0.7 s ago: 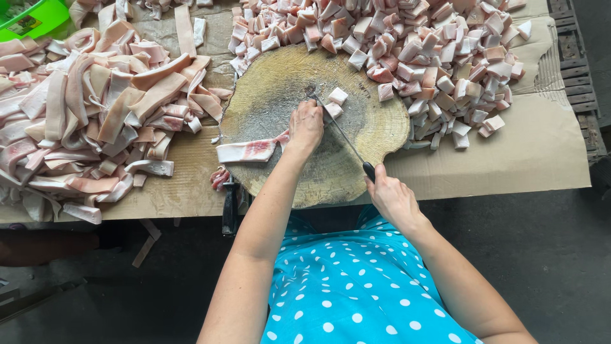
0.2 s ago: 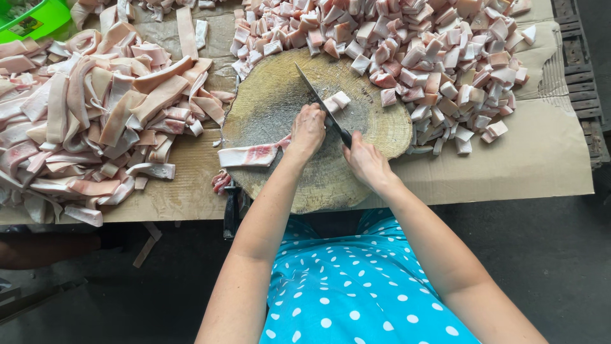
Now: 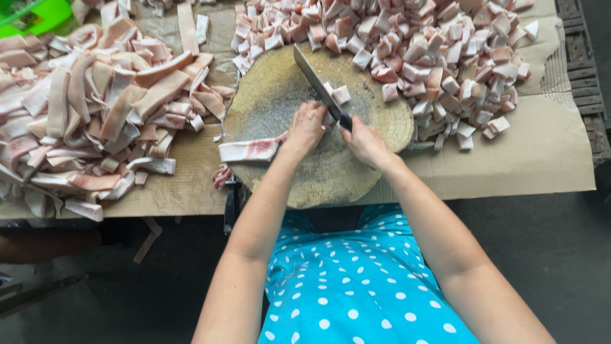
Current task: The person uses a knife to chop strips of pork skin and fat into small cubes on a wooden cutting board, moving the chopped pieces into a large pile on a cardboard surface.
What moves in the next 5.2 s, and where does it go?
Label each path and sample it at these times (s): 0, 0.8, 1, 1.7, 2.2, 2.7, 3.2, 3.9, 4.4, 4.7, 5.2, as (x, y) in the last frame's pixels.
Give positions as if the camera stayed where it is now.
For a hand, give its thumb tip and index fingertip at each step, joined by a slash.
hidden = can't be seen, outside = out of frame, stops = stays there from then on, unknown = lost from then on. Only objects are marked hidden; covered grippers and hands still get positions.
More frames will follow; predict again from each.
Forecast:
black-handled kitchen knife: (323, 90) (337, 140) (326, 126) (329, 104) (329, 151) (309, 124) (302, 96) (342, 152) (327, 146) (302, 111) (351, 131)
strip of pork fat with red streak: (264, 149) (267, 147) (266, 150) (275, 141) (269, 145) (267, 150) (269, 140) (268, 142) (266, 144) (267, 140) (270, 140)
small pork fat cube: hidden (325, 118) (322, 110) (322, 110) (322, 110) (322, 110) (322, 110) (322, 110) (322, 110) (322, 110) (341, 105)
small pork fat cube: hidden hidden hidden hidden (318, 122) (318, 124) (322, 112) (317, 115) (317, 115) (317, 115) (350, 117)
left hand: (325, 126)/(324, 112) (310, 120)/(311, 121) (312, 120)/(313, 123) (293, 124)/(288, 108) (303, 131)/(302, 130) (304, 130)/(303, 133) (310, 133)/(309, 121) (303, 126)/(299, 121) (298, 138)/(302, 126) (303, 141)/(308, 131) (306, 137)/(300, 123)
right hand: (343, 132)/(354, 127) (356, 180)/(369, 174) (348, 167)/(360, 161) (347, 146)/(361, 144) (349, 189)/(363, 184) (329, 160)/(343, 156) (326, 134)/(338, 130) (368, 189)/(377, 183) (347, 176)/(360, 170) (327, 147)/(340, 141) (369, 170)/(383, 166)

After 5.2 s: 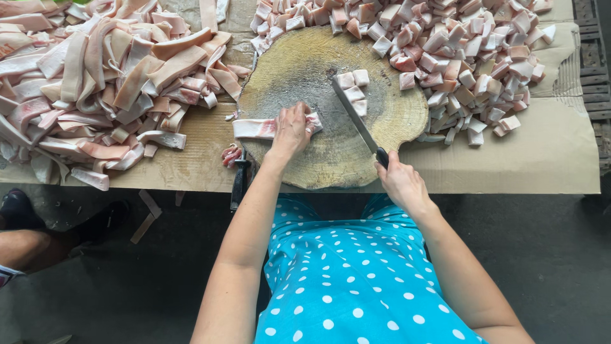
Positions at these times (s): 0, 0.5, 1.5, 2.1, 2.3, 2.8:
black-handled kitchen knife: (359, 122) (330, 131) (303, 107) (307, 84) (308, 97) (312, 138)
ragged pink pork piece: hidden hidden (311, 110) (322, 96) (304, 113) (309, 117)
left hand: (312, 126)/(307, 112) (303, 128)/(299, 110) (298, 121)/(300, 124) (296, 130)/(293, 110) (273, 129)/(269, 106) (273, 137)/(264, 130)
right hand: (375, 163)/(389, 160) (347, 174)/(359, 170) (324, 146)/(335, 144) (327, 124)/(338, 123) (330, 140)/(342, 139) (337, 164)/(347, 157)

